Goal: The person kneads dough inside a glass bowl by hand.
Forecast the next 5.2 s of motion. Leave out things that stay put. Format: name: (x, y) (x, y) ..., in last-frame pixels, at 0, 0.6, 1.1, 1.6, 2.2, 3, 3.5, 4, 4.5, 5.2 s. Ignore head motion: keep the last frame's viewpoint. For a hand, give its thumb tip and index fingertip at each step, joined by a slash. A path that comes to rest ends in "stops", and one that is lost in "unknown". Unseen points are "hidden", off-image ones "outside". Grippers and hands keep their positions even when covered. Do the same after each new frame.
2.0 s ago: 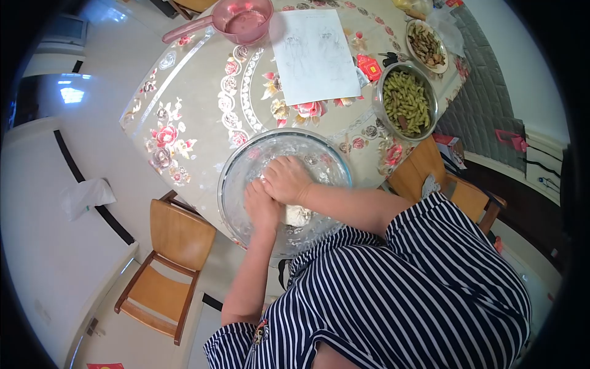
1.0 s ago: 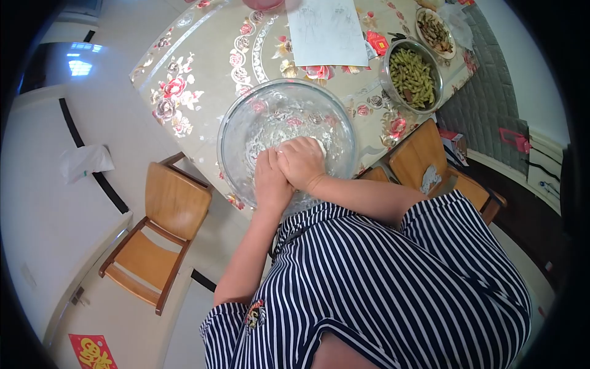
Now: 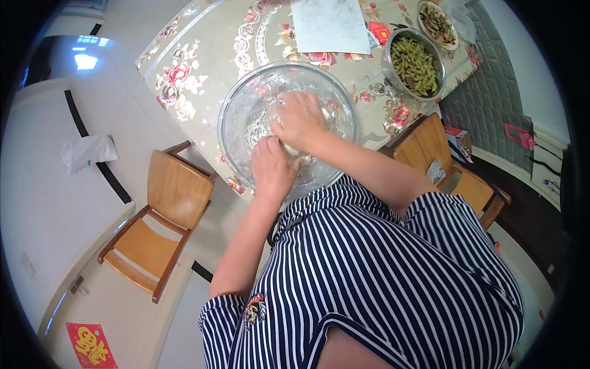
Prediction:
white dough lump: (293, 136) (297, 125) (292, 122) (296, 134) (293, 120) (297, 125) (289, 119) (288, 121) (289, 116) (304, 134)
left hand: (299, 159)/(278, 140) (286, 142)/(271, 128) (290, 137)/(263, 121) (286, 139)/(273, 124) (291, 127)/(269, 111) (287, 143)/(273, 129) (288, 138)/(263, 109) (268, 134)/(262, 121) (277, 128)/(257, 120) (282, 145)/(271, 133)
right hand: (273, 116)/(278, 108) (274, 120)/(279, 118) (265, 101)/(272, 106) (279, 130)/(276, 118) (265, 105)/(272, 108) (272, 121)/(277, 120) (267, 92)/(272, 93) (269, 119)/(272, 115) (262, 103)/(270, 108) (276, 122)/(282, 125)

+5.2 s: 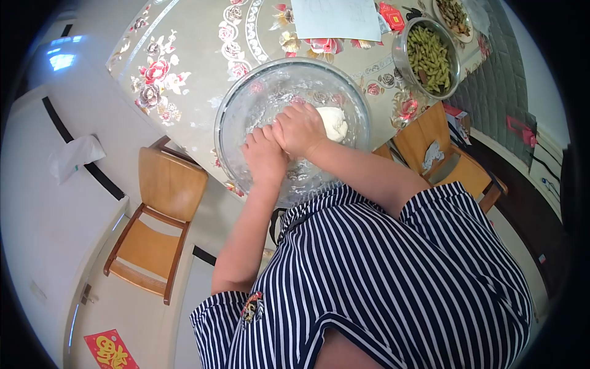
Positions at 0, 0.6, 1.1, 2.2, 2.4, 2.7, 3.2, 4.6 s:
white dough lump: (307, 135) (308, 142) (307, 130) (300, 135) (283, 157) (286, 144) (286, 137) (289, 134)
left hand: (282, 146)/(269, 134) (299, 172)/(275, 150) (280, 144)/(268, 133) (306, 130)/(287, 110) (291, 177)/(267, 147) (280, 133)/(262, 109) (269, 108)/(257, 105) (280, 130)/(262, 114)
right hand: (276, 124)/(283, 126) (277, 131)/(285, 129) (272, 126)/(276, 124) (314, 65)/(294, 78) (263, 143)/(267, 126) (267, 124)/(269, 114) (259, 90)/(266, 91) (260, 92)/(267, 97)

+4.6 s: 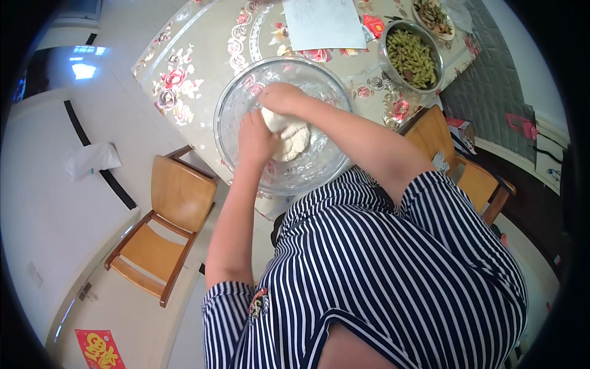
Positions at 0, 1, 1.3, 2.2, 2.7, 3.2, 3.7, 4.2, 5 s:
white dough lump: (286, 132) (288, 122) (289, 130) (287, 117) (305, 135) (291, 114) (300, 129) (292, 110) (296, 116)
left hand: (278, 128)/(262, 113) (275, 121)/(259, 109) (286, 149)/(268, 128) (280, 121)/(260, 111) (291, 149)/(281, 137) (287, 131)/(268, 119) (299, 153)/(281, 134) (283, 122)/(256, 105) (282, 137)/(270, 126)
right hand: (260, 94)/(267, 100) (258, 100)/(267, 102) (262, 106)/(270, 106) (256, 104)/(265, 108) (276, 132)/(282, 133) (252, 111)/(267, 115) (276, 129)/(273, 118) (254, 102)/(260, 103) (261, 118)/(264, 113)

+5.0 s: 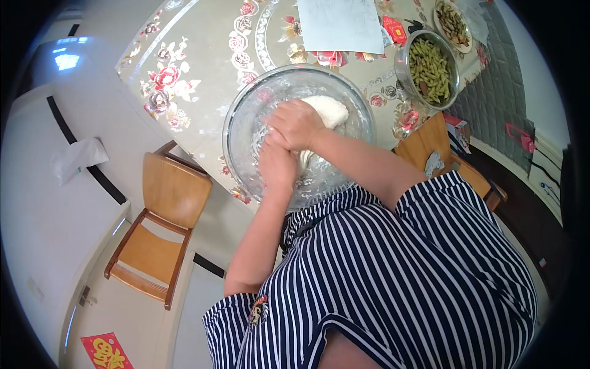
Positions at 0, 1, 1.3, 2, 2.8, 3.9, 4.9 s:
white dough lump: (307, 127) (311, 128) (306, 121) (319, 128) (315, 142) (301, 146) (301, 163)
left hand: (290, 147)/(277, 135) (295, 153)/(278, 142) (289, 140)/(266, 129) (307, 157)/(287, 150) (306, 156)/(304, 167) (293, 134)/(286, 111) (305, 188)/(295, 160)
right hand: (271, 131)/(273, 125) (277, 134)/(274, 125) (263, 119)/(270, 116) (284, 137)/(282, 128) (289, 139)/(283, 134) (294, 132)/(294, 120) (293, 146)/(292, 133)

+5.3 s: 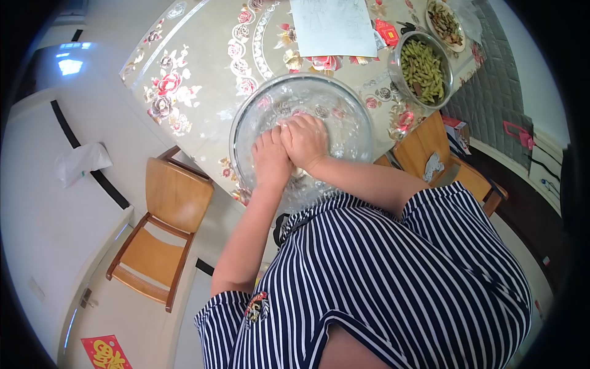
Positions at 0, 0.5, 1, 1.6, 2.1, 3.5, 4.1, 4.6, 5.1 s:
white dough lump: (293, 150) (302, 140) (299, 164) (302, 137) (308, 160) (318, 160) (310, 129) (316, 148) (317, 138)
left hand: (289, 150)/(280, 128) (286, 126)/(275, 118) (299, 178)/(280, 150) (286, 135)/(274, 128) (312, 183)/(293, 161) (306, 171)/(280, 153) (304, 147)/(281, 135) (318, 178)/(292, 152) (305, 160)/(290, 140)
right hand: (286, 128)/(284, 123) (277, 110)/(283, 111) (289, 155)/(288, 147) (280, 114)/(286, 116) (285, 128)/(289, 124) (294, 160)/(292, 144) (273, 125)/(282, 125) (293, 130)/(296, 118) (293, 135)/(296, 134)

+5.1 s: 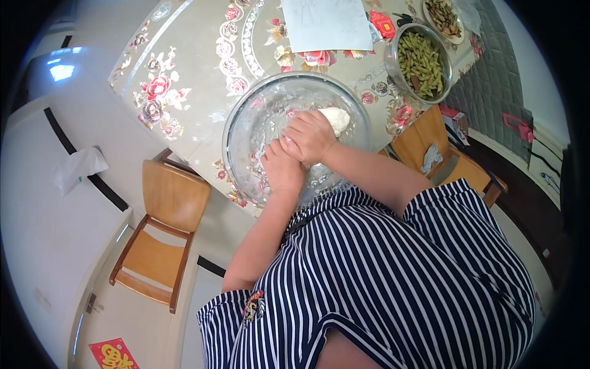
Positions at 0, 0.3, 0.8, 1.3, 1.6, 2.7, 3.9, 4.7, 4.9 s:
white dough lump: (312, 137) (305, 125) (311, 145) (310, 126) (305, 124) stops
left hand: (301, 159)/(285, 140) (311, 150)/(283, 131) (306, 169)/(283, 150) (289, 149)/(271, 130) (294, 143)/(270, 123) (287, 141)/(262, 123) (290, 139)/(269, 126) (283, 146)/(269, 144) (283, 141)/(268, 146)
right hand: (286, 136)/(290, 134) (270, 118)/(281, 121) (283, 149)/(283, 134) (274, 127)/(281, 127) (273, 123)/(279, 127) (260, 118)/(274, 119) (266, 106)/(274, 109) (263, 130)/(271, 129) (256, 124)/(266, 125)

